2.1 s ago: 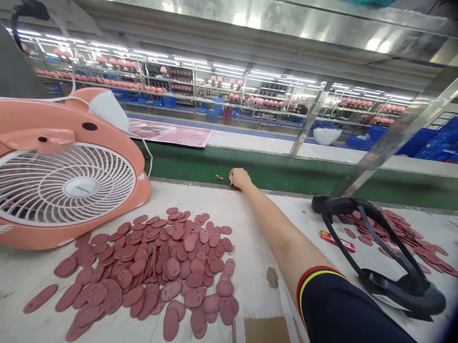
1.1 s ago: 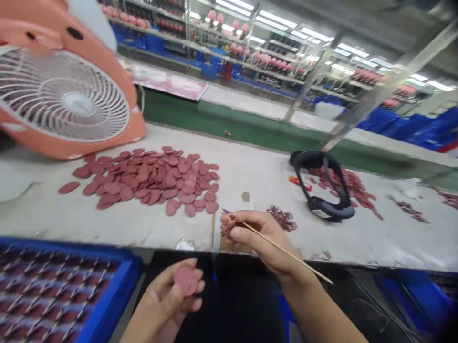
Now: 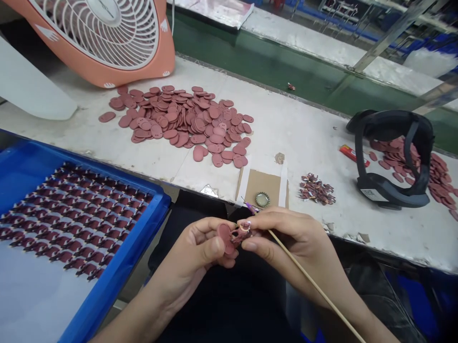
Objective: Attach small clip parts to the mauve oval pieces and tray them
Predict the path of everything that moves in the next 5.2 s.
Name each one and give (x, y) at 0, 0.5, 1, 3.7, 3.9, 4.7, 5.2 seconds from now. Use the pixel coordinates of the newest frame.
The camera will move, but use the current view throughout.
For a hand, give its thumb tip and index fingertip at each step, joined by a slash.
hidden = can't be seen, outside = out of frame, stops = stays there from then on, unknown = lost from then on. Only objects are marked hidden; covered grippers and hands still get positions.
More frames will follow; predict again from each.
wooden stick with purple tip: (308, 276) (298, 274) (299, 273) hidden hidden (282, 269) (287, 274)
mauve oval piece: (226, 239) (227, 234) (226, 233) hidden hidden (230, 225) (228, 223)
small maroon and white clip part: (243, 232) (238, 232) (236, 229) hidden hidden (237, 225) (237, 223)
left hand: (229, 238)/(235, 233) (228, 234)/(233, 238) (225, 227)/(232, 235) unknown
right hand: (243, 241)/(239, 232) (240, 244)/(230, 236) (237, 238)/(227, 231) outside unknown

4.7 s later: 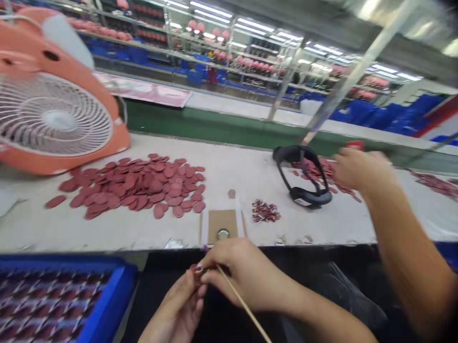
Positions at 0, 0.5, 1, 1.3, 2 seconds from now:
wooden stick with purple tip: (239, 297) (243, 300) (245, 300) (249, 304) (275, 300)
mauve oval piece: (195, 274) (195, 273) (197, 273) (199, 275) (199, 300)
small maroon and white clip part: (200, 272) (201, 269) (203, 269) (205, 271) (216, 300)
left hand: (201, 278)/(193, 275) (198, 277)/(198, 270) (199, 275)/(199, 271) (201, 277)/(201, 273) (221, 305)/(202, 285)
right hand: (204, 277)/(198, 278) (204, 276)/(200, 276) (207, 275)/(200, 275) (209, 276)/(203, 277) (246, 295)/(236, 278)

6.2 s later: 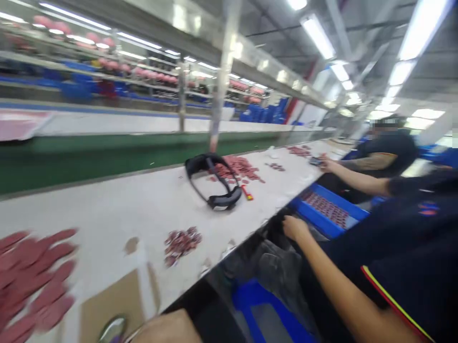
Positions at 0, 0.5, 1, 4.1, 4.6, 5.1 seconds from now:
wooden stick with purple tip: hidden hidden (187, 300) outside (164, 273) outside

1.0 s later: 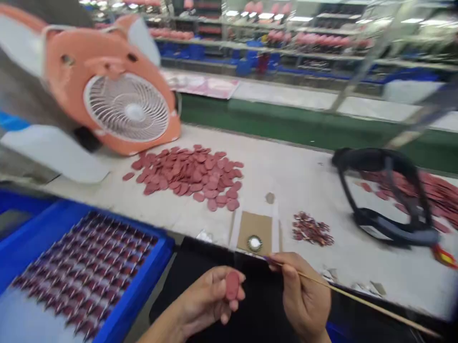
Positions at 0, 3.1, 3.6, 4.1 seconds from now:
wooden stick with purple tip: (351, 297) (297, 285) (320, 245) (308, 279)
mauve oval piece: (232, 285) (229, 269) (230, 265) (231, 268)
left hand: (224, 283)/(239, 284) (230, 270)/(237, 260) (230, 265)/(236, 258) (232, 267)/(239, 257)
right hand: (282, 263)/(268, 257) (251, 278)/(239, 278) (265, 239)/(259, 243) (267, 272)/(251, 272)

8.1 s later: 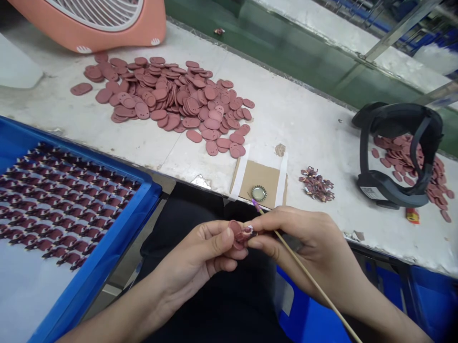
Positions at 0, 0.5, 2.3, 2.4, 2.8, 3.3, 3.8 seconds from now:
wooden stick with purple tip: (308, 273) (300, 274) (280, 266) (300, 284) (288, 277) (286, 279) (272, 274)
mauve oval piece: (235, 234) (233, 235) hidden hidden (235, 238) (228, 233) (220, 231)
small maroon and white clip part: (245, 232) (242, 234) (253, 243) (260, 247) (242, 244) (235, 238) (228, 242)
right hand: (251, 239)/(245, 234) (248, 240)/(239, 237) (258, 255)/(251, 243) (262, 255)/(255, 251) (253, 249)/(244, 253) (241, 241)/(233, 242) (236, 247)/(228, 232)

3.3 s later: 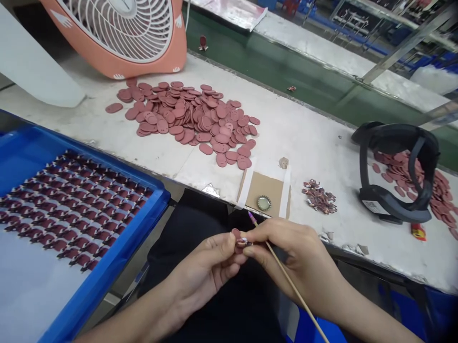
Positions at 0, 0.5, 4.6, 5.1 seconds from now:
wooden stick with purple tip: (290, 280) (277, 274) (363, 195) (347, 243)
clip part joined to mauve oval base: (203, 44) (203, 44) (327, 103) (319, 196)
left hand: (239, 240)/(240, 241) (229, 233)/(239, 232) (300, 118)/(296, 123) (297, 197)/(287, 193)
right hand: (249, 245)/(242, 245) (244, 249)/(238, 235) (335, 190)/(339, 179) (303, 206)/(296, 201)

